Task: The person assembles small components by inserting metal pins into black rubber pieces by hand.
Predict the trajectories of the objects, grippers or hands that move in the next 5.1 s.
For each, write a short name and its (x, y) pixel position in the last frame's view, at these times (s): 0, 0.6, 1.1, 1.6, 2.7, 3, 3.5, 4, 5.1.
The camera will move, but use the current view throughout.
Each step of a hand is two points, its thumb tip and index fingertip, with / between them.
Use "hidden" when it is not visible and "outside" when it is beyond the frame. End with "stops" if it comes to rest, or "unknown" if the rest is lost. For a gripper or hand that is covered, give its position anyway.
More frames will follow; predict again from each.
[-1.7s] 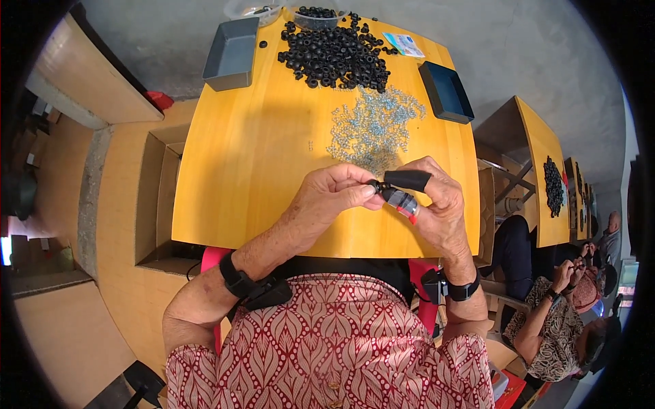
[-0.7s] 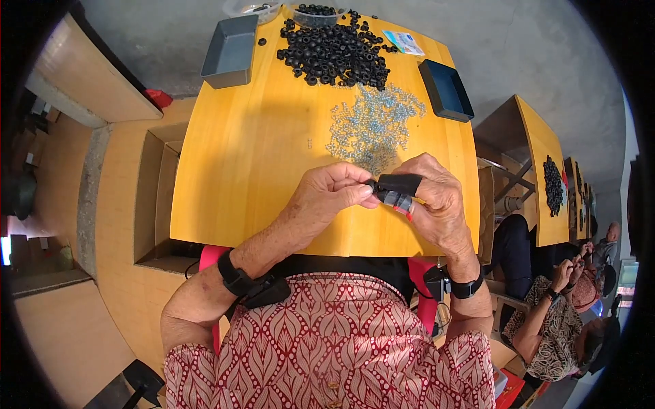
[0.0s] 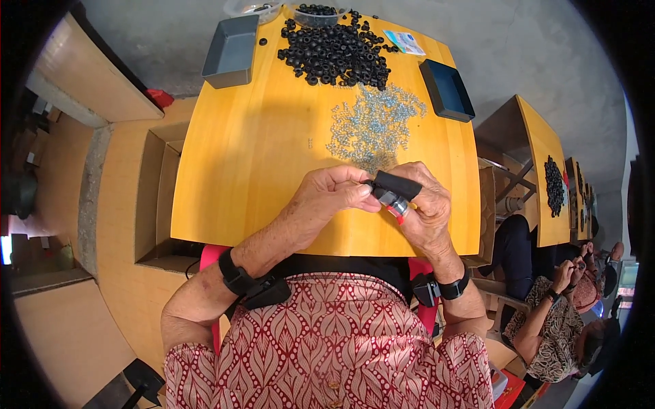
small black rubber piece: (369, 185) (367, 182) (367, 178) (366, 172) (363, 179) (361, 176) stops
left hand: (366, 188)/(375, 187) (360, 185)/(371, 179) (358, 177)/(367, 177) (362, 176)/(369, 177) (359, 184)/(367, 181) (358, 180)/(365, 179) (358, 174)/(363, 174) (354, 169)/(356, 171) (355, 173)/(358, 178)
right hand: (379, 201)/(378, 184) (369, 196)/(374, 176) (369, 191)/(376, 167) (365, 192)/(373, 158) (367, 196)/(378, 185) (363, 193)/(376, 184) (360, 187)/(370, 173) (359, 188)/(371, 178) (357, 185)/(367, 169)

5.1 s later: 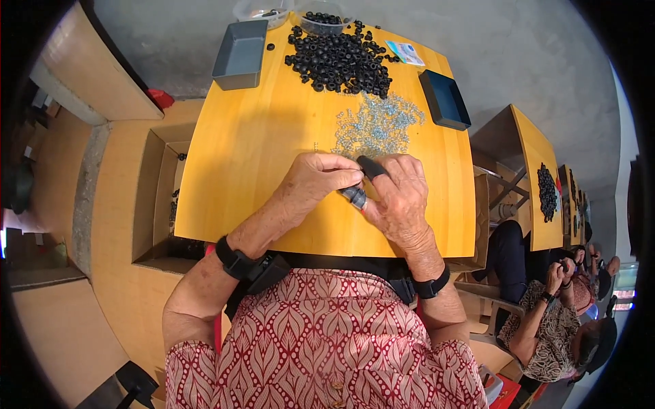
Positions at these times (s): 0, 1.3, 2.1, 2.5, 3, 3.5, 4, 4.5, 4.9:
small black rubber piece: (360, 179) (364, 181) (365, 176) (367, 176) (357, 182) (364, 176) (371, 170) (374, 163) (373, 168)
left hand: (359, 175)/(360, 180) (360, 184)/(363, 186) (359, 167)/(359, 182) (363, 148)/(368, 156) (370, 146)/(386, 161) (363, 143)/(379, 164) (352, 135)/(372, 153) (357, 143)/(371, 153) (370, 162)/(373, 151)
right hand: (359, 187)/(369, 171) (360, 192)/(376, 185) (363, 184)/(379, 175) (363, 181)/(379, 176) (355, 189)/(365, 185) (347, 192)/(356, 184) (367, 177)/(384, 177) (373, 174)/(387, 171) (368, 177)/(381, 158)

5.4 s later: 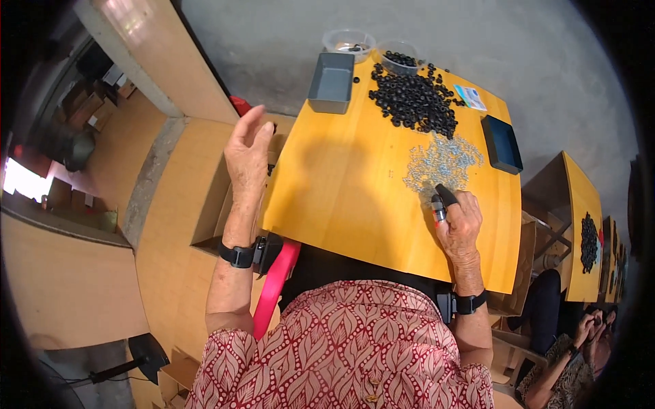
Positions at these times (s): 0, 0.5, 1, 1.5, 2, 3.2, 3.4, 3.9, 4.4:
left hand: (270, 123)/(268, 111) (308, 173)/(304, 156) (301, 192)/(299, 170) (307, 194)/(306, 165) (308, 188)/(306, 162) (312, 189)/(309, 163) (312, 188)/(309, 163) (308, 184)/(306, 159) (305, 182)/(302, 159)
right hand: (440, 204)/(443, 191) (463, 218)/(468, 212) (490, 256)/(495, 251) (477, 257)/(490, 238) (475, 251)/(484, 236) (476, 250)/(483, 235) (476, 249)/(484, 234) (475, 246)/(482, 233) (472, 244)/(478, 229)

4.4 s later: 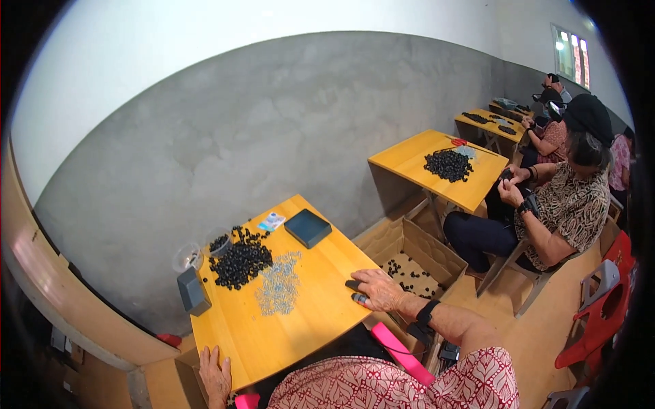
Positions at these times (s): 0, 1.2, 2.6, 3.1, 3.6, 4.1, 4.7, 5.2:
left hand: (227, 361)/(215, 349) (222, 360)/(212, 348) (219, 361)/(208, 349) (223, 363)/(213, 349) (213, 363)/(205, 352) (219, 355)/(208, 342) (259, 357)/(274, 335) (227, 387)/(234, 379)
right hand: (359, 297)/(354, 284) (355, 298)/(355, 287) (482, 199)/(484, 194) (564, 215)/(567, 210) (479, 234)/(481, 227) (406, 291)/(409, 289) (365, 308)/(369, 307) (360, 304)/(359, 300)

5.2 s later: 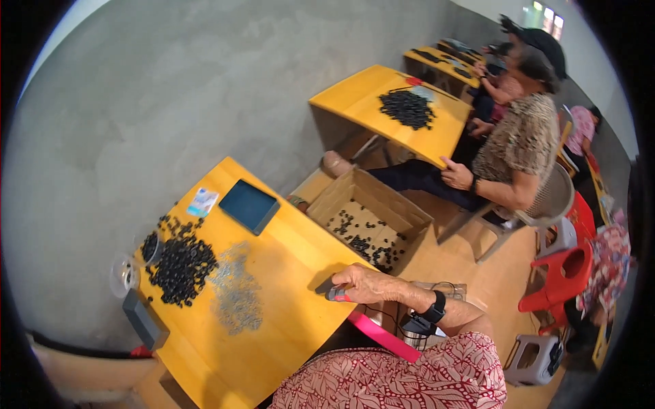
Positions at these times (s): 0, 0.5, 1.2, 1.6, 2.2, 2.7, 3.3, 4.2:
left hand: outside outside/(221, 404) outside/(236, 392) outside/(240, 394) outside/(236, 398) outside/(236, 403) outside/(227, 392) (241, 401)/(220, 385)
right hand: (333, 299)/(330, 293) (338, 310)/(314, 297) unknown

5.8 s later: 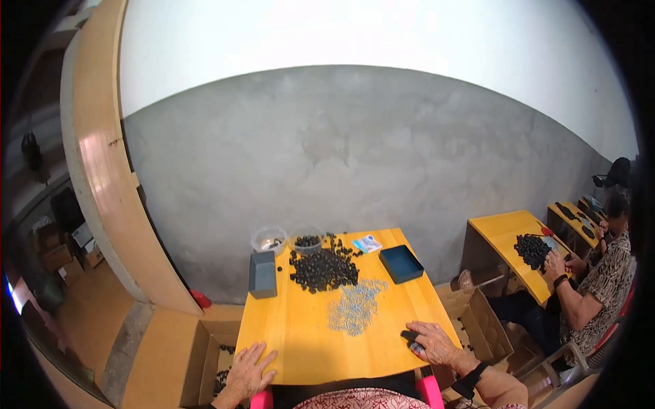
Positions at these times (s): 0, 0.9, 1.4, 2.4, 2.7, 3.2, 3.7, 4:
left hand: (275, 373)/(273, 352) (277, 372)/(275, 352) (274, 373)/(273, 352) (287, 347)/(291, 338) (311, 310)/(321, 308) (295, 312)/(302, 309) stops
right hand: (413, 345)/(408, 334) (412, 346)/(411, 338) (414, 345)/(409, 335) (407, 333)/(401, 323) (374, 298)/(368, 287) (339, 268)/(344, 261) (321, 277)/(318, 267) (329, 277)/(325, 267)

